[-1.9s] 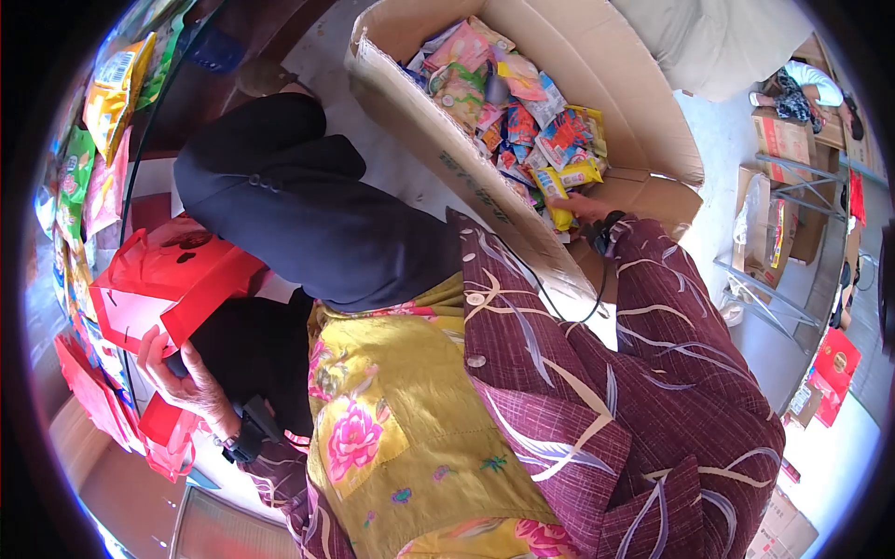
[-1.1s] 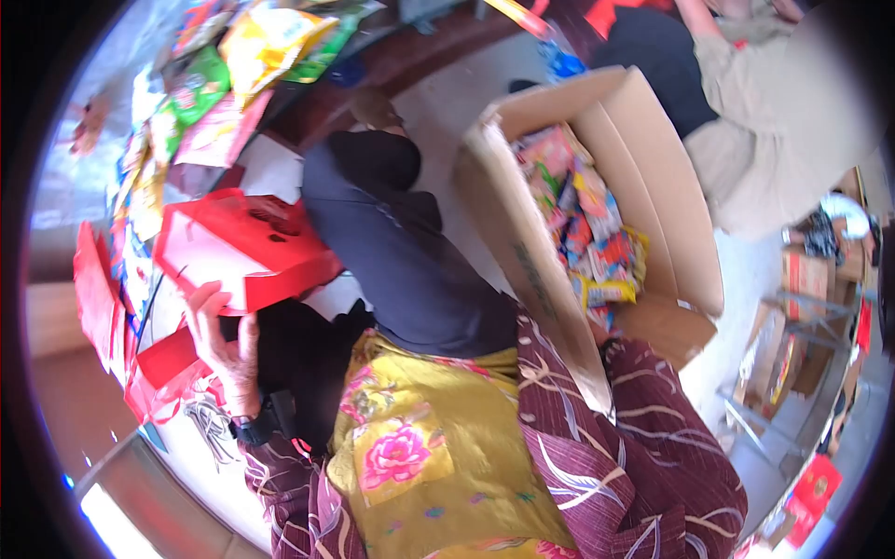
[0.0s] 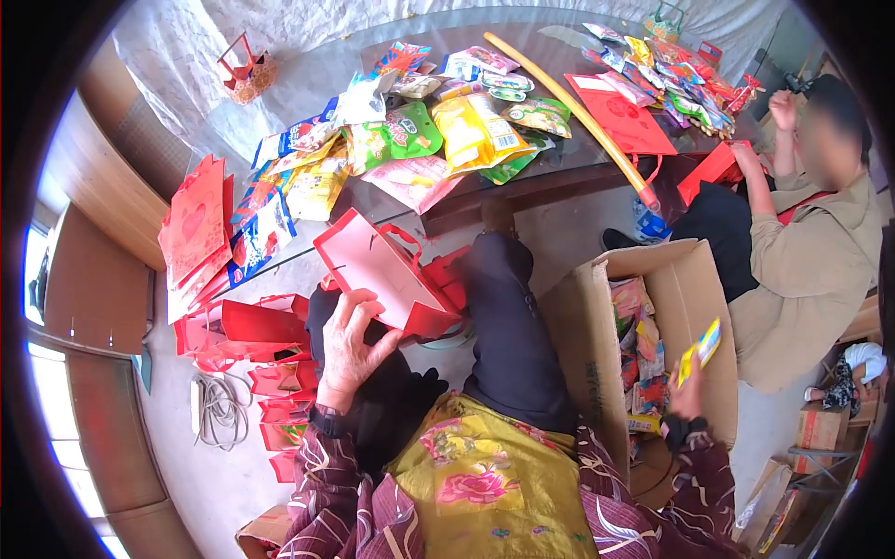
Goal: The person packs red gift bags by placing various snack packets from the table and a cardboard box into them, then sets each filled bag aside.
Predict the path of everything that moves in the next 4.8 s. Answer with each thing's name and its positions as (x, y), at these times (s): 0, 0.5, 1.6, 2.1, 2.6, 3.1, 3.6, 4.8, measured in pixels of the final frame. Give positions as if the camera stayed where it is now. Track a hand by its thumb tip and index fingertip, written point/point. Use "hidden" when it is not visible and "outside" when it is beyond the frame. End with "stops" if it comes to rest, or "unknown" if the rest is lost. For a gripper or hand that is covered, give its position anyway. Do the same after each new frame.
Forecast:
open red gift bag: (385, 277) (382, 276) (418, 279) (419, 278) (417, 279) (415, 280) (395, 275) (423, 283)
small yellow snack packet: (698, 352) (468, 66) (468, 66) (468, 66) (468, 66) (468, 66) (468, 66) hidden
green and white snack packets: hidden hidden (610, 313) (601, 306) (612, 330) (665, 325) (651, 132) hidden
right hand: (699, 356)/(690, 353) (663, 275)/(658, 264) (608, 338)/(606, 309) (601, 325)/(592, 307) (616, 338)/(612, 333) (672, 335)/(671, 329) (685, 159)/(662, 141) (667, 356)/(663, 361)

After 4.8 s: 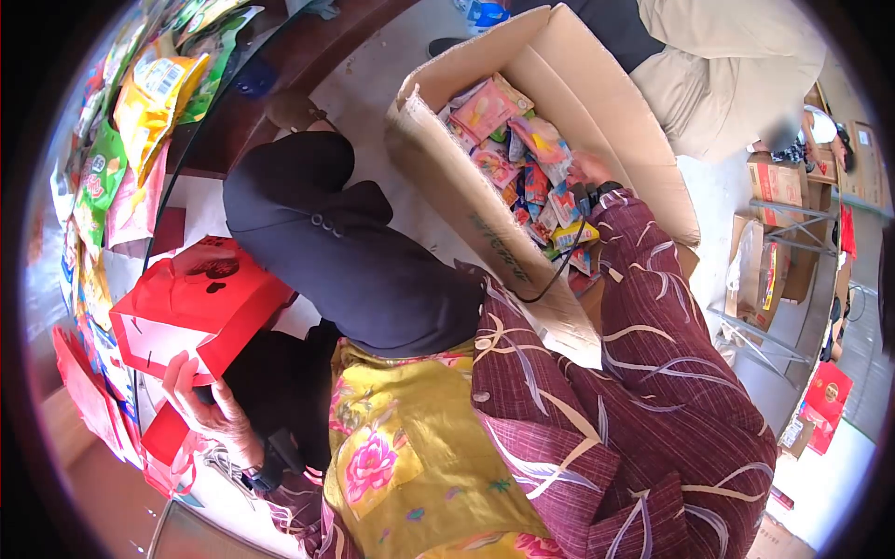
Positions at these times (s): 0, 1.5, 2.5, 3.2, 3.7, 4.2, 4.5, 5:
open red gift bag: (199, 307) (197, 299) (195, 302) (176, 325) (167, 334) (186, 322) (198, 309) (200, 301)
pink and yellow snack packets: (543, 141) (538, 127) (542, 132) (535, 1) (166, 17) stops
right hand: (570, 148)/(568, 154) (545, 131)/(571, 138) (552, 146)/(562, 141) (584, 46)/(586, 19) outside (528, 97)/(526, 94) (520, 147)/(517, 145) (475, 193)/(483, 177)

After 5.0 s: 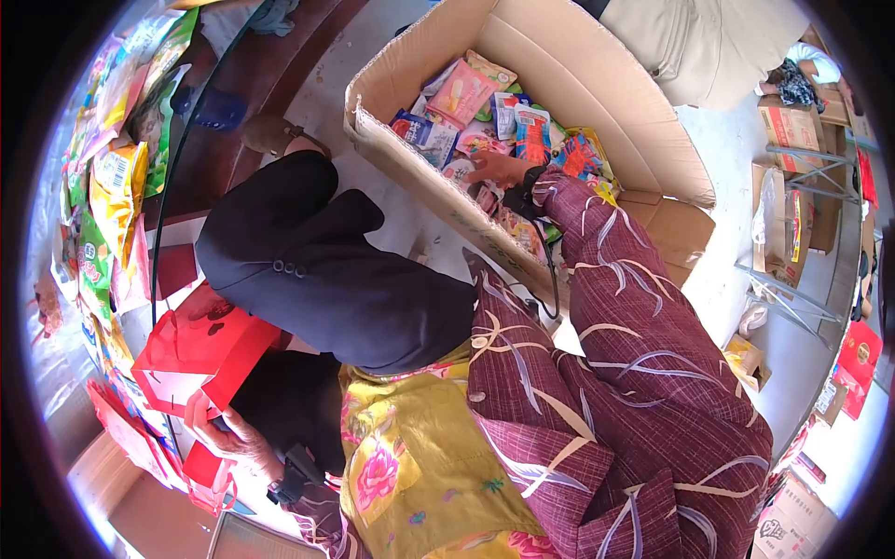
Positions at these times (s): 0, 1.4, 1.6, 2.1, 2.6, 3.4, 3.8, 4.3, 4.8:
open red gift bag: (203, 347) (203, 355) (201, 355) (202, 351) (190, 370) (176, 398) (177, 385) (184, 374) (202, 361)
white and blue cartoon-face packet: (459, 170) (454, 158) (445, 152) (460, 145) (464, 28) (100, 330) stops
light blue snack packet: hidden hidden hidden (446, 129) outside (66, 262) stops
left hand: (222, 405)/(204, 394) (220, 403)/(203, 394) (222, 405)/(205, 396) (220, 403)/(204, 398) (228, 399)/(206, 401) (228, 412)/(205, 414) (230, 408)/(206, 411) (223, 412)/(206, 405) (220, 407)/(206, 396)
right hand: (462, 180)/(472, 161) (462, 178)/(455, 148) (449, 176)/(453, 160) (464, 158)/(469, 149) (508, 46)/(495, 24) (77, 338)/(78, 309) (369, 32)/(361, 42) (523, 200)/(522, 186) (525, 224)/(517, 205)

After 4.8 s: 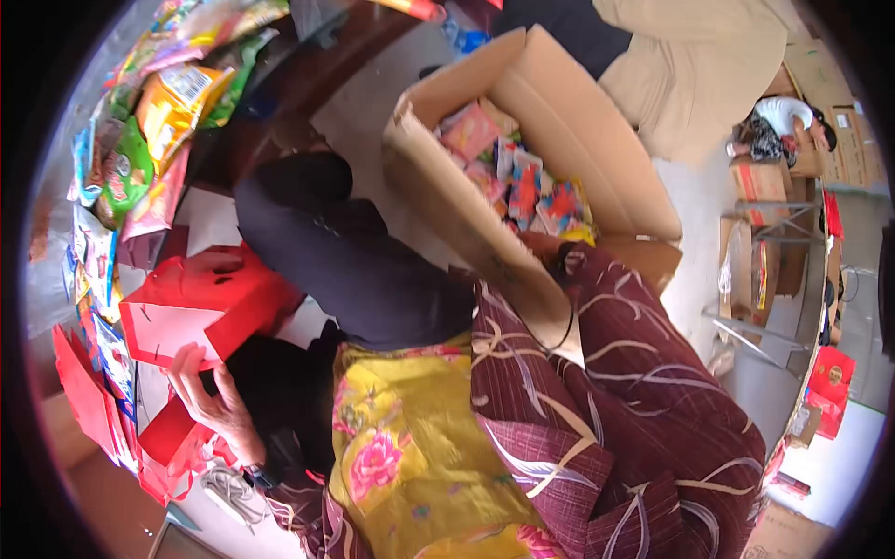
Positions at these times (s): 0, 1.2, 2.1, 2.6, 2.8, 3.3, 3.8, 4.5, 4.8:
bunch of blue, red and pink snack packets: (523, 189) (523, 189) (523, 189) (527, 177) (531, 183) (536, 196) (536, 196) (547, 175) (554, 128)
right hand: (513, 261)/(506, 243) (507, 272)/(488, 255) (504, 220)/(501, 212) (503, 217)/(504, 194) (522, 219)/(525, 202) (544, 223)/(542, 200) (550, 212)/(539, 201) (569, 185)/(556, 165) (583, 144)/(569, 114)

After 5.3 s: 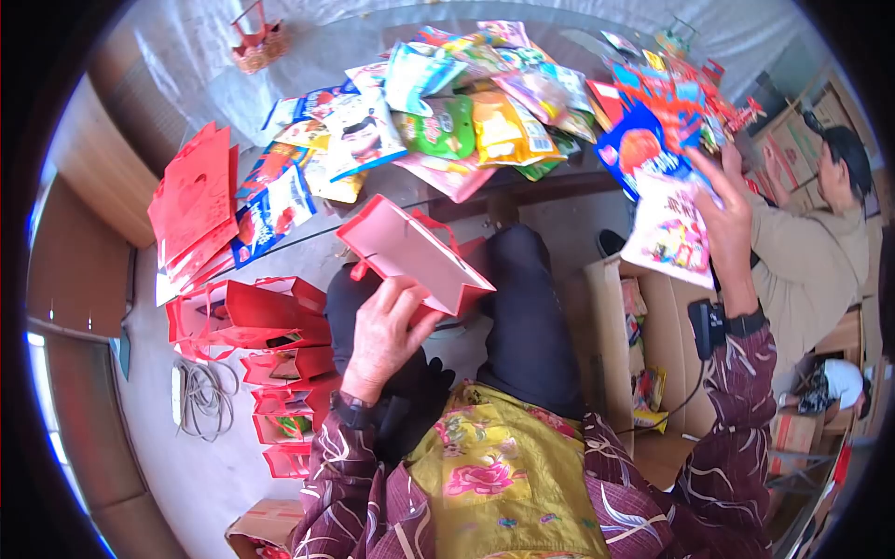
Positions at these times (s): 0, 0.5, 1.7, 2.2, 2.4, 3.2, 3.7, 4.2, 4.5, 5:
open red gift bag: (413, 256) (410, 253) (427, 255) (427, 264) (428, 263) (426, 265) (425, 268) (411, 270) (403, 273) (405, 274)
bunch of blue, red and pink snack packets: (660, 170) (367, 74) (267, 162) stops
left hand: (437, 314)/(425, 295) (435, 316)/(425, 293) (450, 327)/(430, 301) (445, 323)/(424, 293) (444, 321)/(424, 294) (441, 322)/(421, 296) (440, 326)/(421, 298) (435, 329)/(416, 303) (428, 333)/(408, 309) (428, 329)/(410, 308)
right hand: (698, 193)/(691, 153) (398, 44)/(405, 19) (487, 246)/(479, 237) (488, 247)/(479, 240) (490, 245)/(482, 234) (487, 246)/(479, 239) (481, 248)/(475, 241) (440, 160)/(434, 160) (400, 150)/(403, 161) (405, 116)/(403, 119)

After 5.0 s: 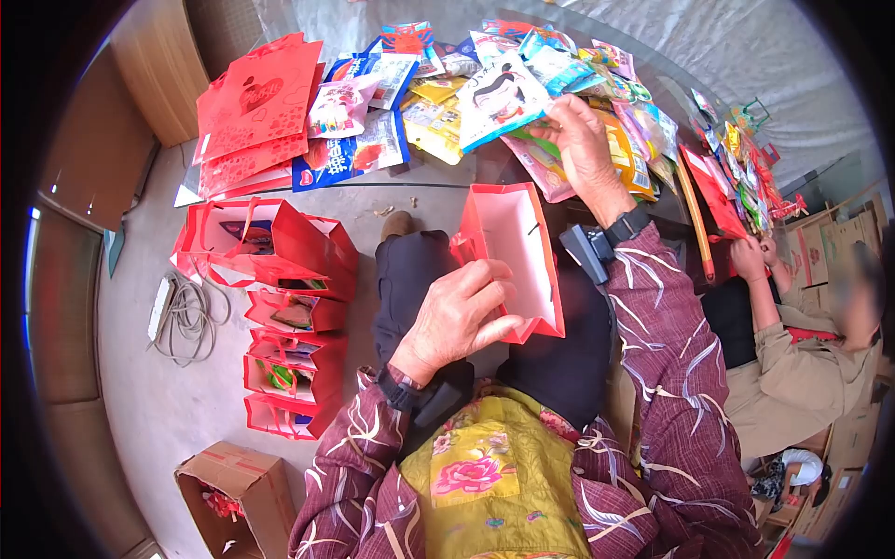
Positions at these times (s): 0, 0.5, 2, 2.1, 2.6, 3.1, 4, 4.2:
white and blue cartoon-face packet: (502, 101) (589, 183) (497, 250) (497, 247) hidden hidden (495, 250) hidden
yellow snack packet with dark lettering: (435, 129) (435, 129) (435, 129) (435, 129) (435, 129) (435, 127) (587, 239) (579, 232)
left hand: (520, 321)/(506, 295) (527, 315)/(514, 293) (521, 306)/(510, 293) (523, 305)/(511, 292) (515, 304)/(506, 295) (512, 302)/(504, 294) (517, 297)/(509, 291) (516, 295)/(510, 291)
right hand: (551, 106)/(548, 108) (672, 172)/(666, 180) (571, 211)/(559, 200) (554, 195)/(543, 178) (457, 157)/(448, 125) (448, 116)/(438, 92) (646, 221)/(627, 224) (610, 247)/(615, 251)

